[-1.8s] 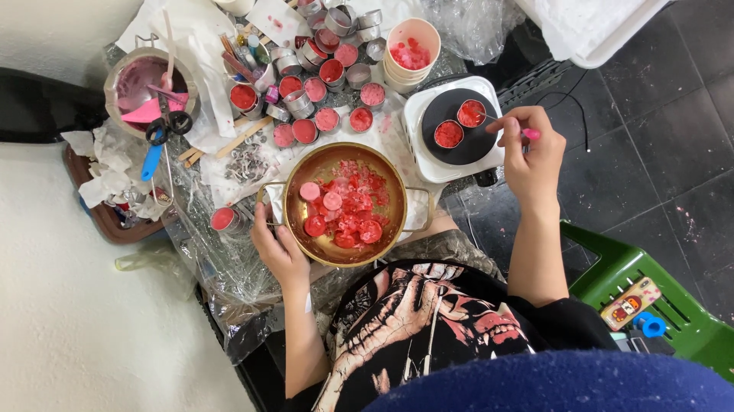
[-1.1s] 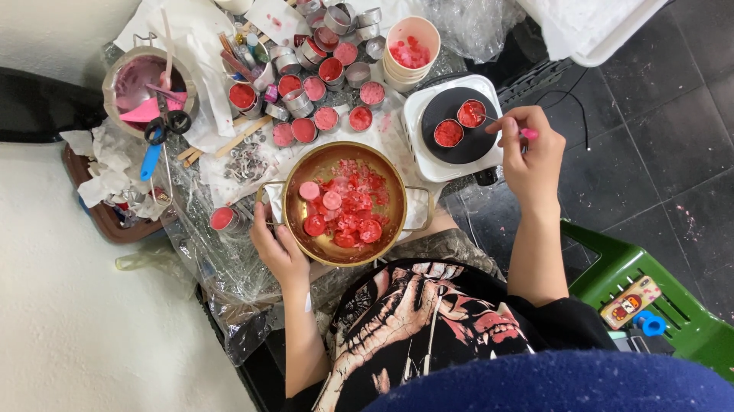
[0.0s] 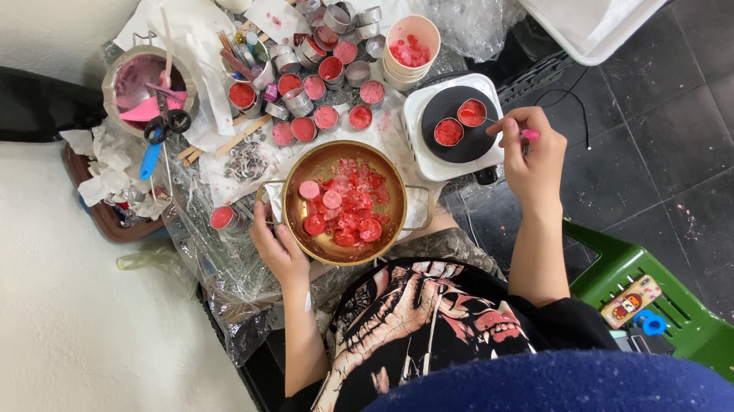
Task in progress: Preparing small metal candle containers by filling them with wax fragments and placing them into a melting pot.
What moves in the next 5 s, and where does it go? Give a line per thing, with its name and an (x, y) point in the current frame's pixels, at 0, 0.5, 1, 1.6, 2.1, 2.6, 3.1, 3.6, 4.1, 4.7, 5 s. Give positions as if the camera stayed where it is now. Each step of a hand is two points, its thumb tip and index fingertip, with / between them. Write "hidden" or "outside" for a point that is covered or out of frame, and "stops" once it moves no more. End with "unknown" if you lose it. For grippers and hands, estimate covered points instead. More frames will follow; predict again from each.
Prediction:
pink-handled metal pick: (525, 134) (521, 135) (520, 134) (525, 135) (517, 133) (529, 131) (515, 142) (510, 149) (499, 145) (500, 146) (503, 150)
right hand: (508, 115)/(504, 123) (504, 120)/(499, 126) (505, 115)/(501, 121) (509, 120)/(502, 126) (502, 115)/(498, 119) (513, 115)/(508, 123) (499, 125)/(493, 131) (491, 134)/(488, 140) (478, 133)/(475, 135) (478, 132)/(476, 135) (483, 137)/(480, 142)

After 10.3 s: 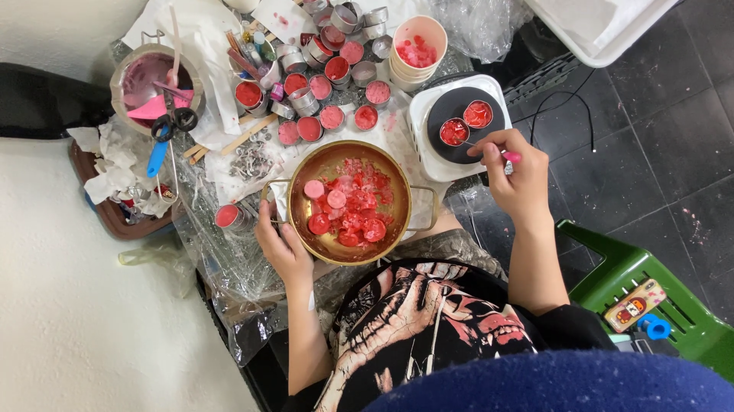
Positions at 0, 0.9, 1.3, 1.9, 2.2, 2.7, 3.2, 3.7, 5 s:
pink-handled metal pick: (507, 156) (510, 148) (516, 150) (523, 140) (533, 135) (528, 134) (526, 136) (525, 138) (534, 135)
right hand: (487, 141)/(482, 145) (490, 133)/(486, 137) (493, 135)/(489, 139) (507, 122)/(502, 127) (518, 119)/(510, 126) (512, 117)/(507, 123) (511, 118)/(506, 122) (512, 119)/(506, 124) (519, 117)/(512, 121)

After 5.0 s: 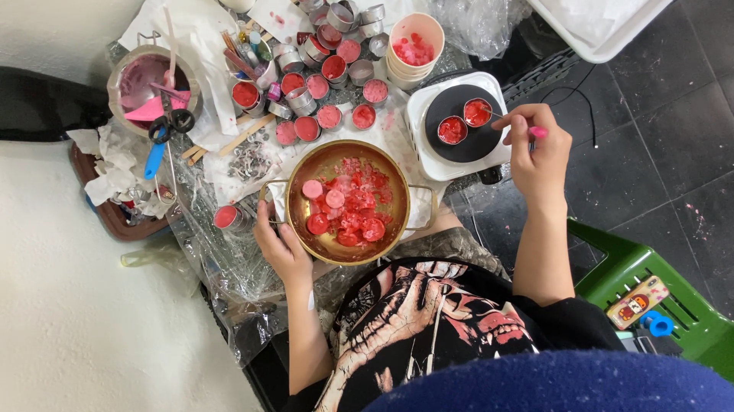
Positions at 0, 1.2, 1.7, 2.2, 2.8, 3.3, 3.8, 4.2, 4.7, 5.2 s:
pink-handled metal pick: (532, 132) (525, 132) (502, 166) (444, 196) (449, 192) (531, 129) (525, 138) (527, 139) (528, 134) (531, 133)
right hand: (518, 114)/(510, 117) (510, 114)/(502, 123) (481, 155)/(475, 159) (429, 192)/(428, 198) (430, 191)/(436, 193) (514, 109)/(512, 119) (508, 119)/(504, 128) (509, 120)/(502, 128) (510, 115)/(505, 125) (513, 113)/(508, 122)

